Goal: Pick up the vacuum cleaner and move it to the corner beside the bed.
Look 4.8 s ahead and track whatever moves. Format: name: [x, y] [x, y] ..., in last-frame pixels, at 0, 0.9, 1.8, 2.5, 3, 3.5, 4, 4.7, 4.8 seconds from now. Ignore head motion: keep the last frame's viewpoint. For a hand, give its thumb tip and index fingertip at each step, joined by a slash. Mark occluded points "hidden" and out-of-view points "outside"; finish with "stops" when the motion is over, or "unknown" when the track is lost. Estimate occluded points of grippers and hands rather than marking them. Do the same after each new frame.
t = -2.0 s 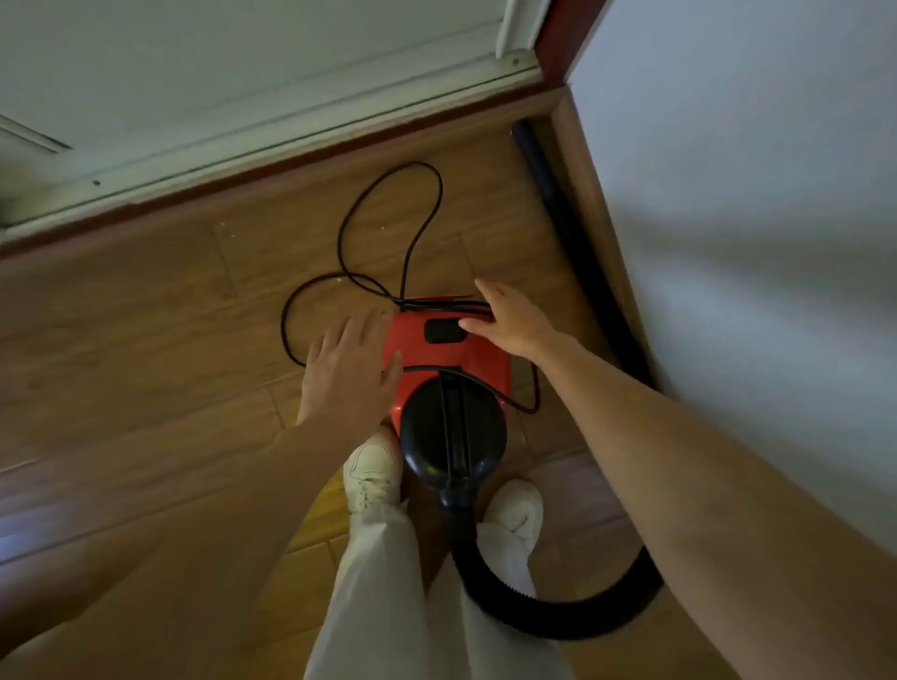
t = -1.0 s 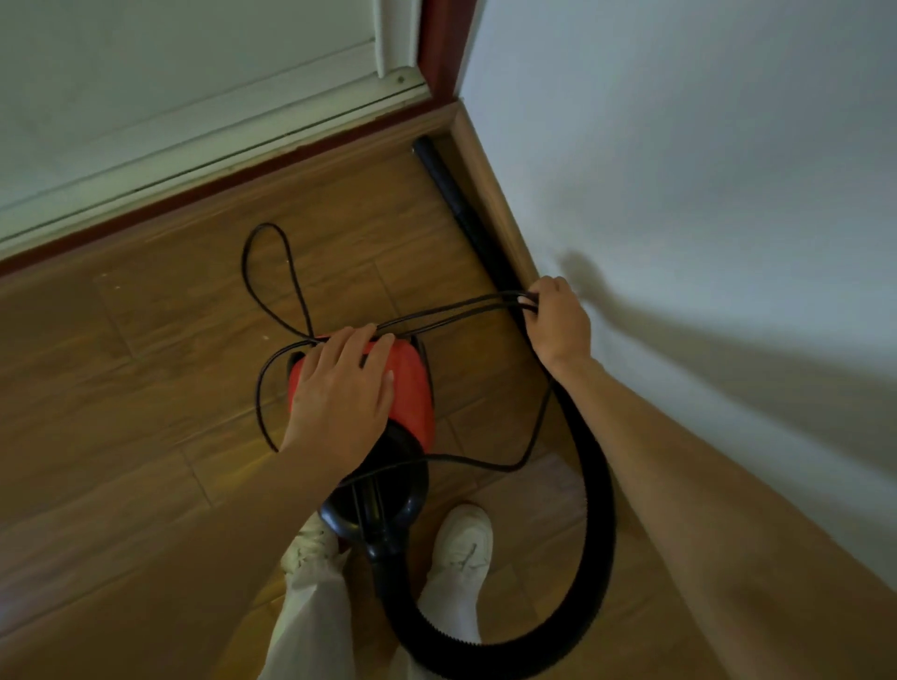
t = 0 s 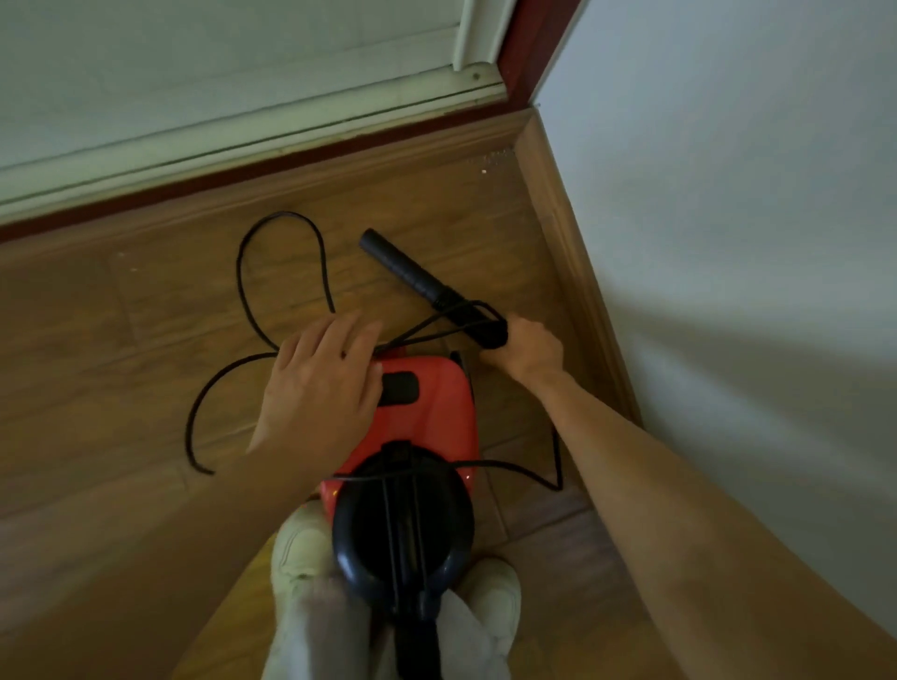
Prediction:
red and black vacuum cleaner: [404, 460] [398, 435] outside hidden hidden hidden hidden hidden hidden
black suction hose with nozzle: [484, 329] [569, 439] hidden hidden hidden hidden hidden hidden hidden
black power cord with plug: [488, 314] [556, 427] hidden hidden hidden hidden hidden hidden hidden
left hand: [372, 362]/[367, 328] [442, 526]/[391, 461] unknown
right hand: [482, 354]/[499, 337] [550, 465]/[582, 458] unknown

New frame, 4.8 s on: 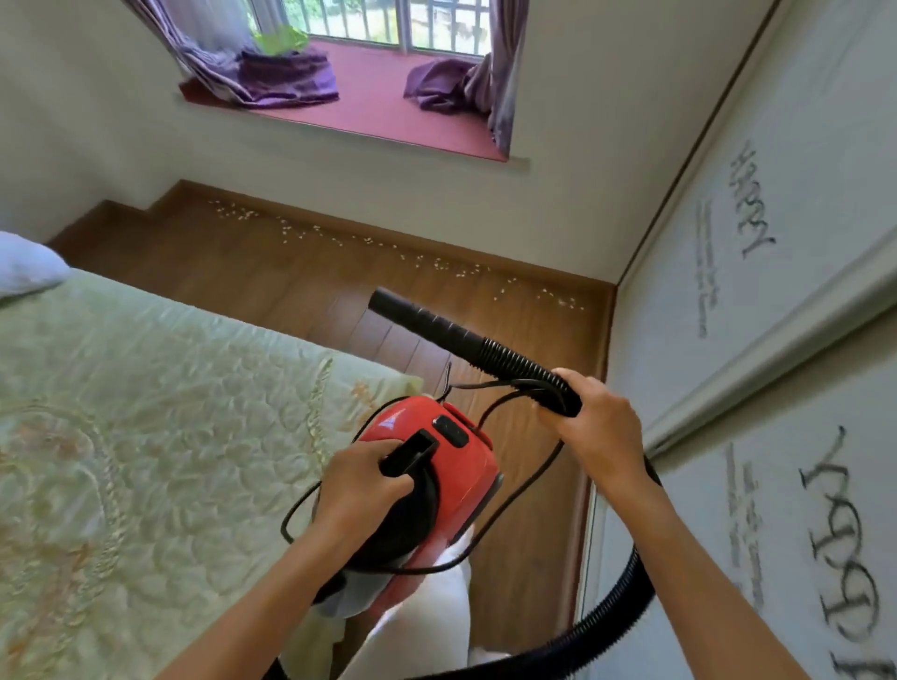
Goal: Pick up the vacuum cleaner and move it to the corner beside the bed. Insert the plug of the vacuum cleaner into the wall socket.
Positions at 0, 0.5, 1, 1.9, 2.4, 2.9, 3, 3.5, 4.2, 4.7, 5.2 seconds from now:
red and black vacuum cleaner: [418, 484] [433, 247] [382, 159] [172, 108] [75, 83] outside outside [7, 178] [83, 245] [87, 251] [88, 251]
black suction hose with nozzle: [555, 393] [524, 151] [415, 48] outside outside outside outside outside [54, 184] [55, 193] [72, 217]
black power cord with plug: [544, 390] [524, 207] [422, 123] [185, 79] [86, 62] [18, 77] [8, 84] [34, 160] [103, 222] [98, 228] [139, 242]
left hand: [404, 481]/[415, 467] [427, 243]/[427, 227] [376, 157]/[369, 149] [162, 105]/[158, 104] [65, 79]/[59, 82] outside outside [10, 174]/[7, 177] [83, 243]/[83, 245] [91, 248]/[86, 251] [90, 249]/[78, 253]
right hand: [536, 405]/[544, 374] [516, 196]/[523, 174] [421, 111]/[417, 95] [183, 67]/[174, 59] [82, 50]/[73, 46] [9, 62]/[2, 60] outside [19, 144]/[18, 146] [88, 208]/[92, 210] [88, 218]/[93, 219] [102, 239]/[108, 238]

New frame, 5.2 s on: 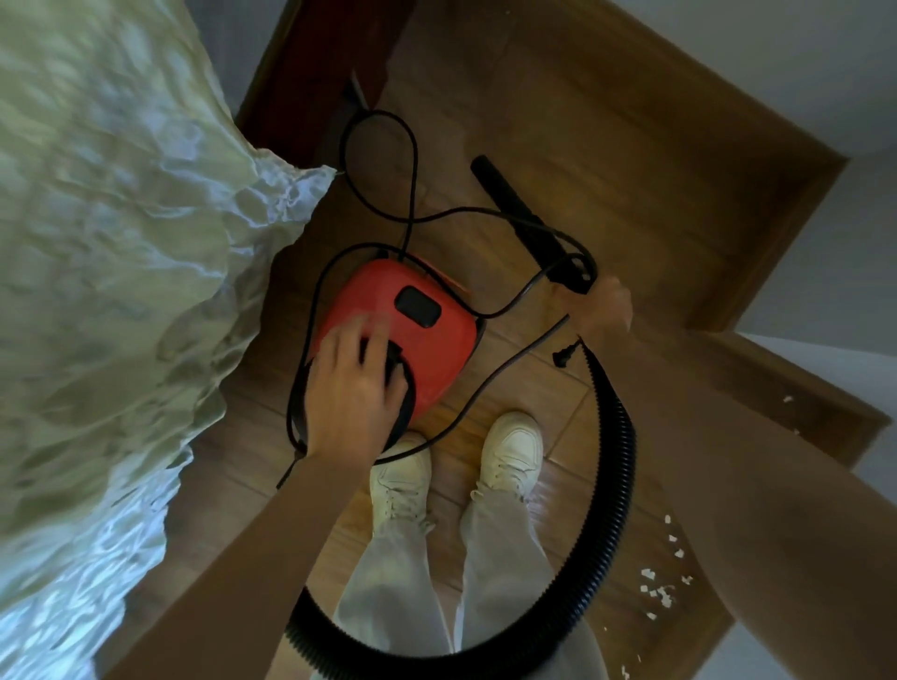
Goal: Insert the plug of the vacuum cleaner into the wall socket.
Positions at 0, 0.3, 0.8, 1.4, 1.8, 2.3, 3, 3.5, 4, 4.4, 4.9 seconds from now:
black suction hose with nozzle: [572, 276] [870, 109] stops
black power cord with plug: [563, 356] [547, 346] [547, 346] [579, 300] [604, 235] outside hidden hidden hidden hidden hidden
left hand: [393, 366]/[378, 320] [479, 306]/[479, 260] [506, 319]/[507, 282] [506, 330]/[506, 295] [516, 334]/[512, 289] [493, 406]/[479, 298] unknown
right hand: [554, 284]/[578, 281] [569, 305]/[619, 296] [611, 340]/[614, 328] [568, 298]/[584, 302] [553, 316]/[556, 307] outside unknown

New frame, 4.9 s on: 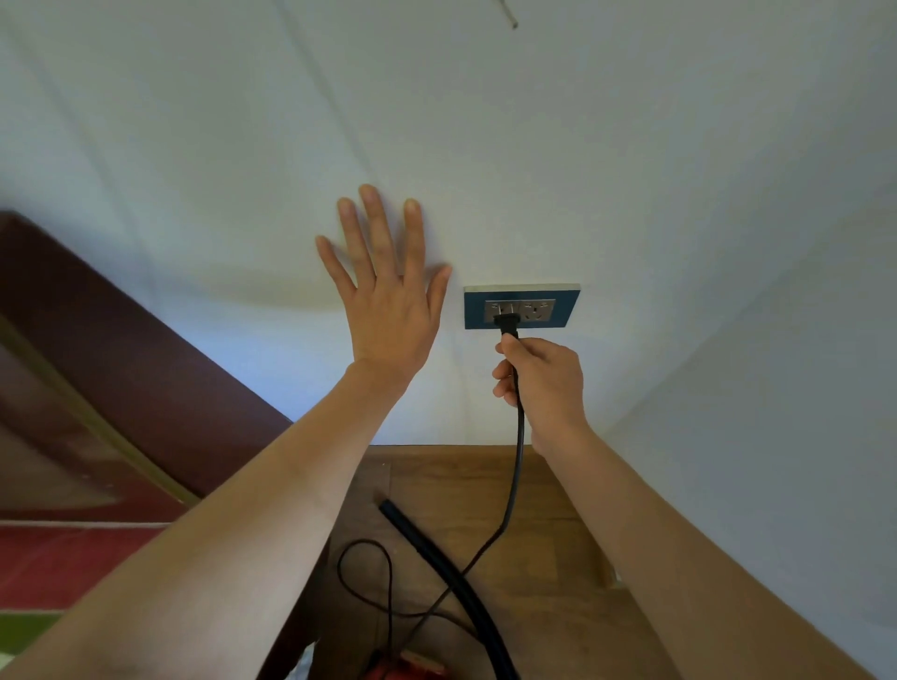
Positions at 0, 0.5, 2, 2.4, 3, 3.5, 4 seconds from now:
right hand: [507, 338]/[497, 347] [504, 338]/[491, 347] [498, 323]/[489, 336] [496, 314]/[491, 330] [499, 312]/[486, 330] [495, 310]/[487, 327] [502, 308]/[487, 316]

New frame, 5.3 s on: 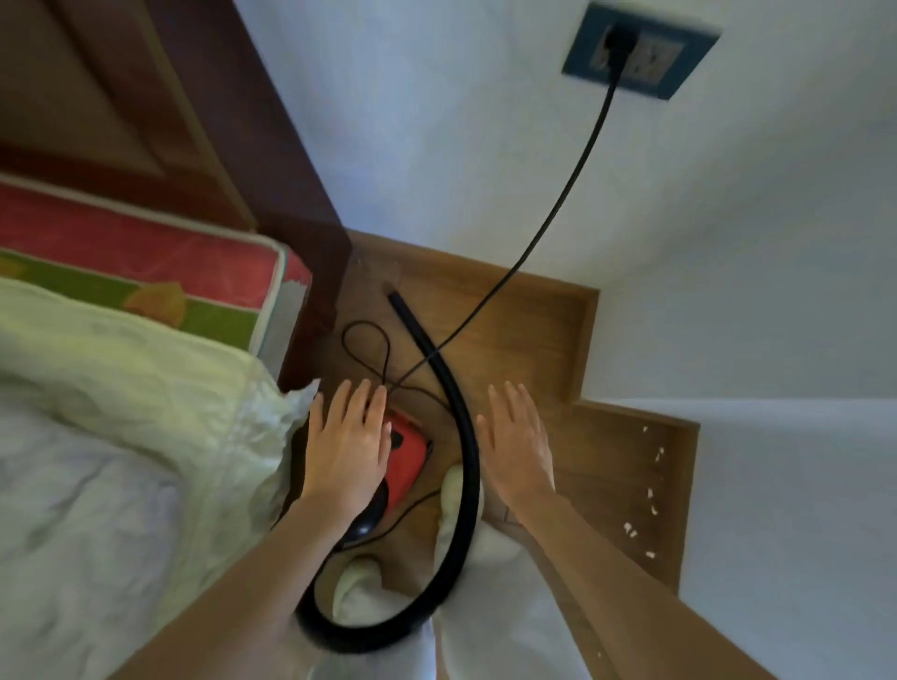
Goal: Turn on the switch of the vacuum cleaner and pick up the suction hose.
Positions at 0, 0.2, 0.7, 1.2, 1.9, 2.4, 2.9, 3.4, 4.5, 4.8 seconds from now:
black suction hose with nozzle: [464, 428] [464, 428] [464, 428] [464, 428] [490, 395] [540, 436] [494, 565] [489, 602] [482, 550] [479, 537]
left hand: [383, 422]/[372, 398] [339, 517]/[330, 492] [347, 547]/[344, 523] [403, 472]/[402, 446] [401, 461]/[400, 436] [378, 515]/[379, 485] [310, 550]/[321, 519] [362, 504]/[375, 473] [382, 483]/[401, 446] [387, 482]/[401, 446]
right hand: [484, 411]/[496, 380] [450, 492]/[464, 458] [421, 508]/[435, 485] [447, 406]/[452, 382] [471, 405]/[483, 386] [522, 468]/[542, 427] [468, 609]/[489, 567] [461, 634]/[493, 604] [460, 565]/[487, 536] [458, 546]/[485, 519]

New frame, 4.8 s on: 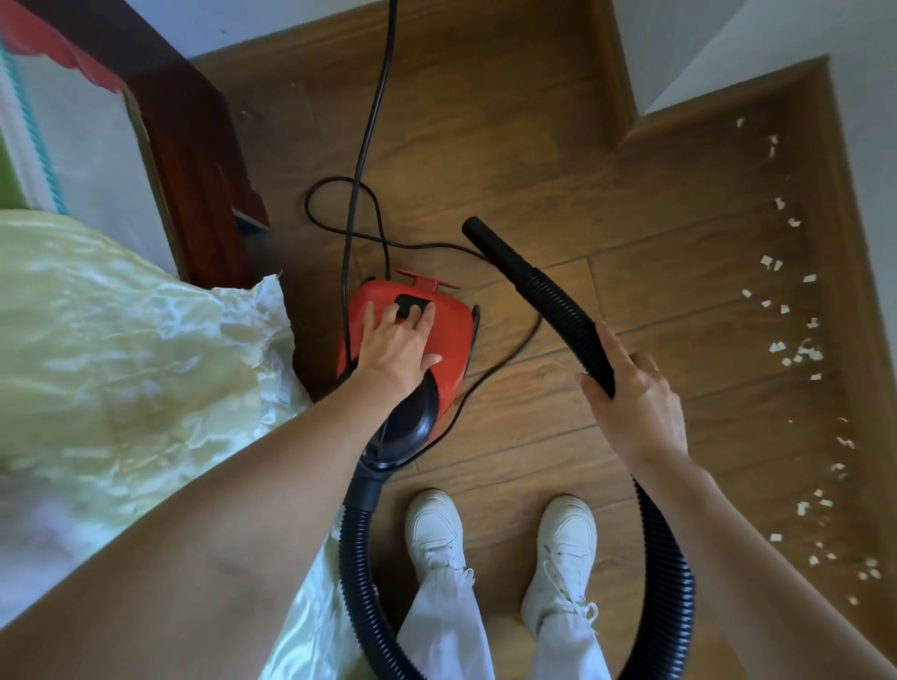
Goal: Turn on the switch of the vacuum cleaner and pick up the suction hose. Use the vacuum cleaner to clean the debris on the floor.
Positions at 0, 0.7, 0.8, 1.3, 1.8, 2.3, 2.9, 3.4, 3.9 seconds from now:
black suction hose with nozzle: [594, 359] [700, 402] [770, 429] outside outside [873, 238] [839, 224] [834, 221] [872, 241]
left hand: [439, 351]/[431, 296] [514, 383]/[496, 331] [595, 453]/[566, 378] [888, 673]/[875, 530] [747, 504]/[792, 417] [682, 372]/[740, 306] [672, 347]/[731, 284] [684, 349]/[731, 285] [713, 366]/[757, 306]
right hand: [583, 370]/[603, 315] [651, 396]/[687, 333] [692, 408]/[731, 342] outside [806, 320]/[846, 264] [763, 236]/[807, 206] [746, 226]/[784, 199] [742, 223]/[780, 188] [785, 245]/[827, 220]

